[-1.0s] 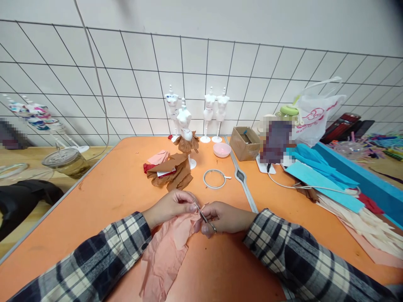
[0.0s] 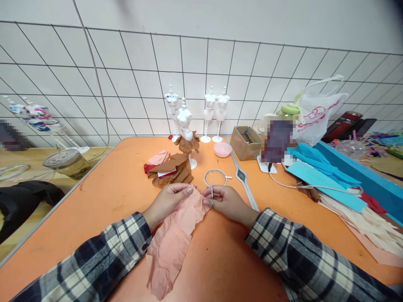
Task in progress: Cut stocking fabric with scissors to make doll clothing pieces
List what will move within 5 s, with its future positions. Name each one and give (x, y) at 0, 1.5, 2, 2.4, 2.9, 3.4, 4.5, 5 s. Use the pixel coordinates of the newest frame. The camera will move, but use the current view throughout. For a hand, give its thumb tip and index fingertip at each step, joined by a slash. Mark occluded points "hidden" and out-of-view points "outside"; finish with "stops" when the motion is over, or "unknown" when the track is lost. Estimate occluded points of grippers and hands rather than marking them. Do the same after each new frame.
small metal scissors: (212, 193) (220, 185) (221, 181) (221, 180) (223, 183) (218, 192) (207, 217) (207, 219)
long peach stocking fabric: (174, 237) (184, 224) (196, 220) (183, 213) (190, 218) (178, 207) (183, 214) (181, 214)
left hand: (194, 189)/(196, 190) (197, 194)/(203, 194) (207, 209)/(209, 198) (196, 205)/(201, 204) (192, 190)/(199, 199) (187, 197)/(192, 194) (190, 200)/(197, 189) (188, 207)/(195, 200)
right hand: (203, 201)/(204, 198) (211, 193)/(208, 182) (209, 190)/(209, 188) (212, 186)/(210, 183) (212, 189)/(211, 180) (217, 197)/(206, 200) (205, 233)/(204, 236) (203, 237)/(201, 238)

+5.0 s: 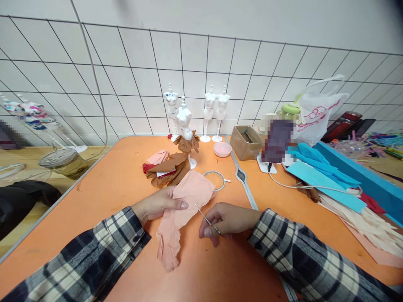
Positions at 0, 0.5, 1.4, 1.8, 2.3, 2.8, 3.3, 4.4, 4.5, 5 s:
right hand: (203, 238)/(201, 240) (200, 237)/(201, 244) (199, 236)/(203, 241) (198, 233)/(201, 240) (196, 231)/(200, 238) (196, 232)/(200, 239) (197, 236)/(203, 241) (195, 233)/(209, 239) (195, 232)/(209, 239) (193, 232)/(203, 238)

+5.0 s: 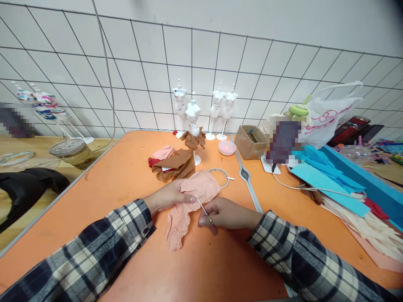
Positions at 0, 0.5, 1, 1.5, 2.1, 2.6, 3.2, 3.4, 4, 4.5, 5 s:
left hand: (197, 202)/(204, 193) (197, 203)/(204, 195) (197, 202)/(205, 193) (198, 203)/(206, 193) (196, 201)/(204, 189) (197, 189)/(202, 192) (198, 202)/(202, 195) stops

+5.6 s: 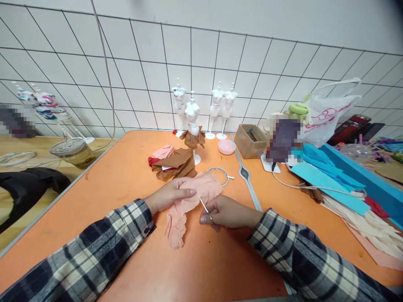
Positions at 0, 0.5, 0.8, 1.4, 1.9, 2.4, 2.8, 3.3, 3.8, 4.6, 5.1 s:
long peach stocking fabric: (186, 205) (184, 206) (184, 206) (184, 207) (184, 208) (185, 206) (186, 207) (185, 210) (185, 203) (184, 220) (188, 223)
left hand: (196, 194)/(199, 190) (197, 196)/(197, 191) (198, 198)/(200, 192) (196, 196)/(199, 190) (198, 198)/(202, 190) (197, 187)/(200, 192) (197, 191)/(204, 185) (198, 201)/(205, 185) (197, 186)/(203, 188) (187, 196)/(198, 185) (195, 199)/(200, 198)
right hand: (201, 222)/(213, 229) (199, 221)/(211, 230) (199, 223)/(207, 230) (200, 223)/(206, 229) (199, 222)/(208, 229) (199, 221)/(204, 228) (200, 220)/(204, 226) (198, 220)/(202, 228) (200, 219)/(204, 228) (211, 224)/(207, 239) (217, 223)/(209, 238)

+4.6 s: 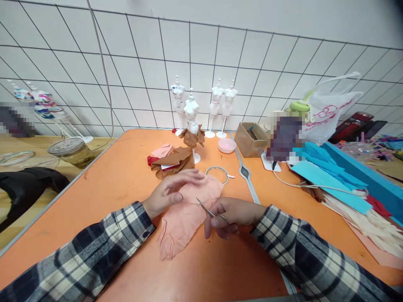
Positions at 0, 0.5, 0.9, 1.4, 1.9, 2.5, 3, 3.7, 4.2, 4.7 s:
long peach stocking fabric: (183, 221) (188, 224) (187, 212) (186, 214) (186, 215) (187, 216) (187, 217) (185, 209) (186, 216) (186, 211)
left hand: (186, 196)/(197, 184) (195, 199)/(199, 198) (194, 198)/(200, 188) (198, 200)/(199, 200) (196, 198)/(201, 199) (197, 199)/(200, 202) (198, 204)/(201, 205) (195, 186)/(198, 184) (198, 198)/(197, 198) (193, 184)/(195, 188)
right hand: (210, 225)/(206, 239) (216, 223)/(208, 238) (210, 223)/(200, 233) (209, 223)/(196, 234) (206, 223)/(198, 229) (206, 223)/(195, 230) (207, 226)/(198, 237) (207, 221)/(196, 230) (208, 223)/(200, 234) (207, 223)/(199, 232)

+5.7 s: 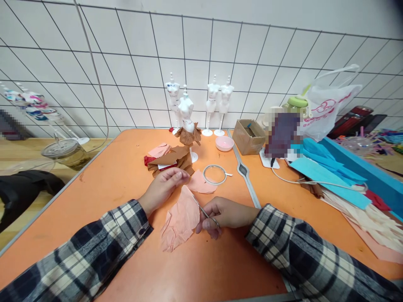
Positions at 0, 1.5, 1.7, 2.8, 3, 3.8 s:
long peach stocking fabric: (182, 218) (181, 221) (180, 222) (179, 227) (178, 228) (180, 215)
left hand: (183, 176)/(188, 175) (196, 205)/(193, 206) (195, 206)/(193, 208) (195, 204)/(195, 207) (195, 205)/(196, 207) (193, 190)/(194, 192)

